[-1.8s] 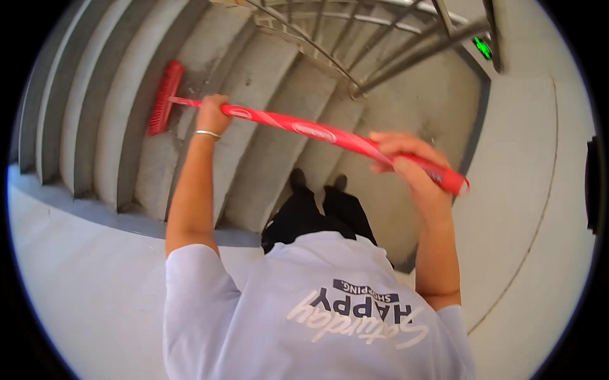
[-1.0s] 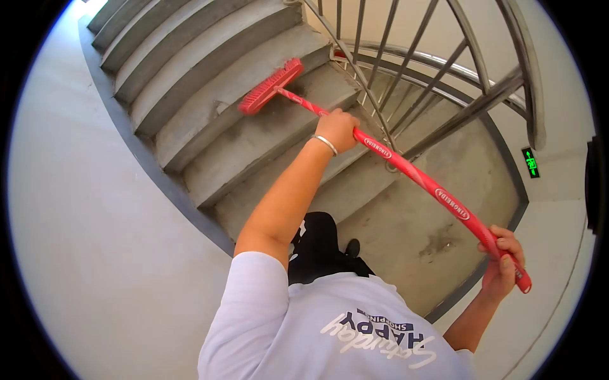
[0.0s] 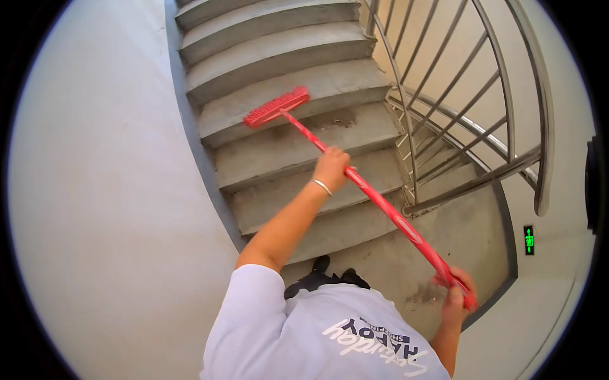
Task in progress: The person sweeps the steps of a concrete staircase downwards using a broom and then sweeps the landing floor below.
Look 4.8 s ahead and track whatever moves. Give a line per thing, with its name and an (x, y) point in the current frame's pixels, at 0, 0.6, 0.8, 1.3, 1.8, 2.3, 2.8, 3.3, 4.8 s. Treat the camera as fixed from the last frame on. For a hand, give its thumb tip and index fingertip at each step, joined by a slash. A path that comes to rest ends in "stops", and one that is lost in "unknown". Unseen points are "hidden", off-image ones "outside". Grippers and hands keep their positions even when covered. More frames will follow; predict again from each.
red broom: (356, 178) (348, 175) (396, 192) (387, 148) (445, 181) (435, 155) (431, 176) (402, 203) (180, 169)
left hand: (353, 170)/(343, 166) (348, 169)/(340, 166) (392, 186)/(388, 180) (376, 144)/(370, 140) (433, 175)/(432, 170) (419, 148)/(419, 143) (421, 169)/(423, 164) (393, 200)/(391, 195) (200, 132)/(195, 138)
right hand: (454, 290)/(453, 270) (459, 273)/(448, 261) (491, 313)/(485, 298) (462, 235)/(457, 225) (497, 276)/(495, 267) (479, 231)/(474, 224) (483, 271)/(477, 262) (479, 300)/(473, 289) (176, 235)/(161, 220)

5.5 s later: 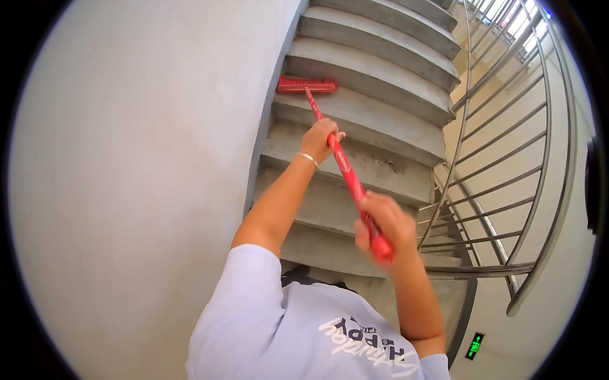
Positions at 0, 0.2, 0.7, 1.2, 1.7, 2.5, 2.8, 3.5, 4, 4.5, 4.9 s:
red broom: (337, 151) (366, 181) (406, 217) (410, 189) (397, 136) (391, 120) (399, 123) (408, 126) (403, 143) (397, 130) (400, 136)
left hand: (344, 134)/(334, 133) (369, 164)/(357, 163) (399, 206)/(390, 204) (394, 181)/(387, 179) (382, 140)/(377, 134) (380, 125)/(374, 122) (386, 128)/(381, 127) (396, 131)/(390, 128) (392, 147)/(386, 145) (384, 135)/(380, 133) (388, 140)/(383, 135)
right hand: (363, 223)/(373, 203) (413, 273)/(422, 256) (479, 315)/(482, 297) (506, 220)/(503, 208) (491, 140)/(488, 133) (483, 114)/(478, 110) (488, 120)/(484, 117) (504, 124)/(499, 119) (489, 135)/(485, 133) (480, 129)/(477, 128) (486, 141)/(483, 137)

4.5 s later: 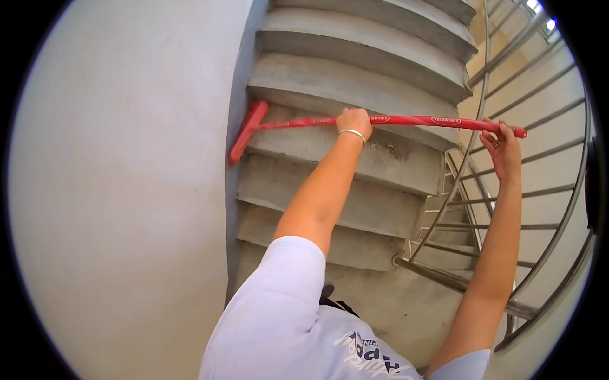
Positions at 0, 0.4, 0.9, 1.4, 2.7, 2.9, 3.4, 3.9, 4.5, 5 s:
red broom: (379, 120) (381, 129) (416, 221) (368, 183) (433, 268) (437, 266) (443, 280) (444, 293) (409, 292) (396, 342)
left hand: (365, 125)/(361, 121) (369, 132)/(363, 125) (405, 210)/(401, 207) (356, 174)/(351, 171) (425, 253)/(422, 249) (431, 251)/(427, 247) (438, 267)/(435, 262) (435, 279)/(438, 275) (398, 274)/(401, 272) (393, 321)/(392, 317)
right hand: (502, 125)/(498, 121) (510, 146)/(505, 138) (515, 304)/(519, 295) (475, 246)/(477, 238) (463, 366)/(469, 362) (463, 366)/(468, 362) outside outside outside/(395, 379) outside

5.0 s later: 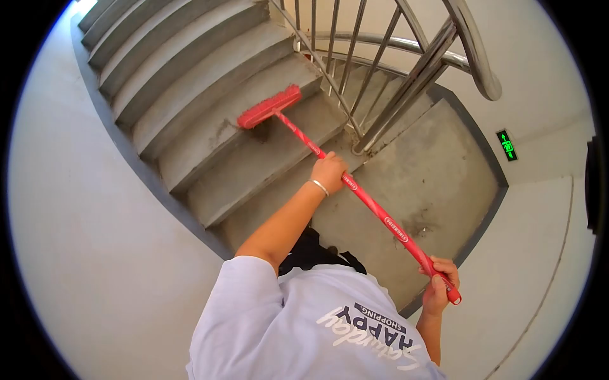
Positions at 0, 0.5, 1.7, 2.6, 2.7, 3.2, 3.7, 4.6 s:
red broom: (352, 184) (289, 185) (277, 212) (196, 210) (183, 217) (161, 242) (160, 236) (163, 243)
left hand: (348, 177)/(341, 174) (278, 169)/(277, 166) (277, 203)/(276, 200) (211, 196)/(210, 192) (200, 202)/(196, 199) (176, 217)/(169, 216) (182, 203)/(172, 204) (183, 212)/(177, 215)
right hand: (438, 277)/(436, 266) (360, 251)/(359, 243) (356, 282)/(356, 267) (227, 295)/(217, 275) (206, 304)/(195, 284) (181, 315)/(171, 300) (193, 317)/(173, 306) (199, 317)/(178, 306)

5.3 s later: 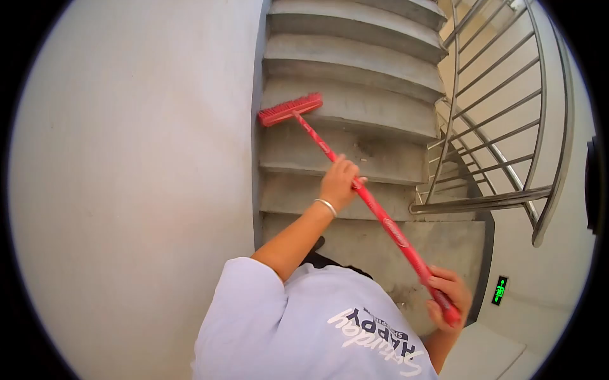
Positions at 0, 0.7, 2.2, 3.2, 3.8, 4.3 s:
red broom: (363, 192) (432, 217) (477, 187) (467, 205) (466, 219) (463, 264)
left hand: (364, 179)/(355, 176) (424, 211)/(418, 206) (464, 185)/(465, 182) (457, 204)/(457, 199) (455, 213)/(454, 208) (453, 259)/(452, 253)
right hand: (428, 302)/(436, 280) (481, 295)/(478, 288) (499, 251)/(499, 248) (486, 290)/(485, 286) (478, 303)/(478, 297) (471, 342)/(471, 337)

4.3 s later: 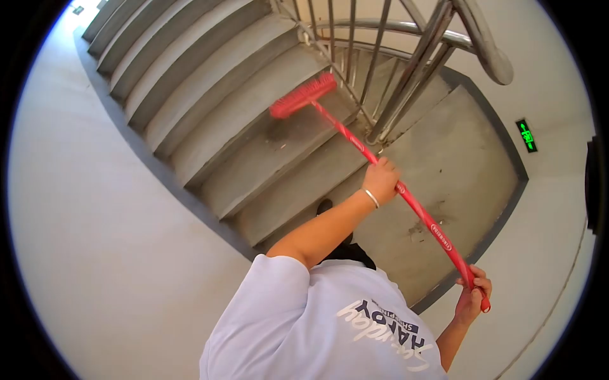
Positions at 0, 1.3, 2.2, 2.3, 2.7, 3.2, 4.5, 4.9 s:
red broom: (404, 193) (276, 212) (201, 213) (204, 216) (260, 235) (264, 225) (205, 147) (206, 149)
left hand: (399, 188)/(391, 182) (285, 201)/(281, 198) (216, 199)/(210, 198) (221, 200)/(214, 200) (277, 216)/(268, 216) (280, 212)/(270, 208) (222, 150)/(216, 150) (224, 155)/(219, 153)
right hand: (476, 292)/(475, 281) (351, 298)/(352, 286) (236, 279)/(230, 265) (241, 287)/(234, 274) (343, 334)/(346, 313) (384, 229)/(369, 215) (216, 46)/(219, 52) (212, 62)/(215, 66)

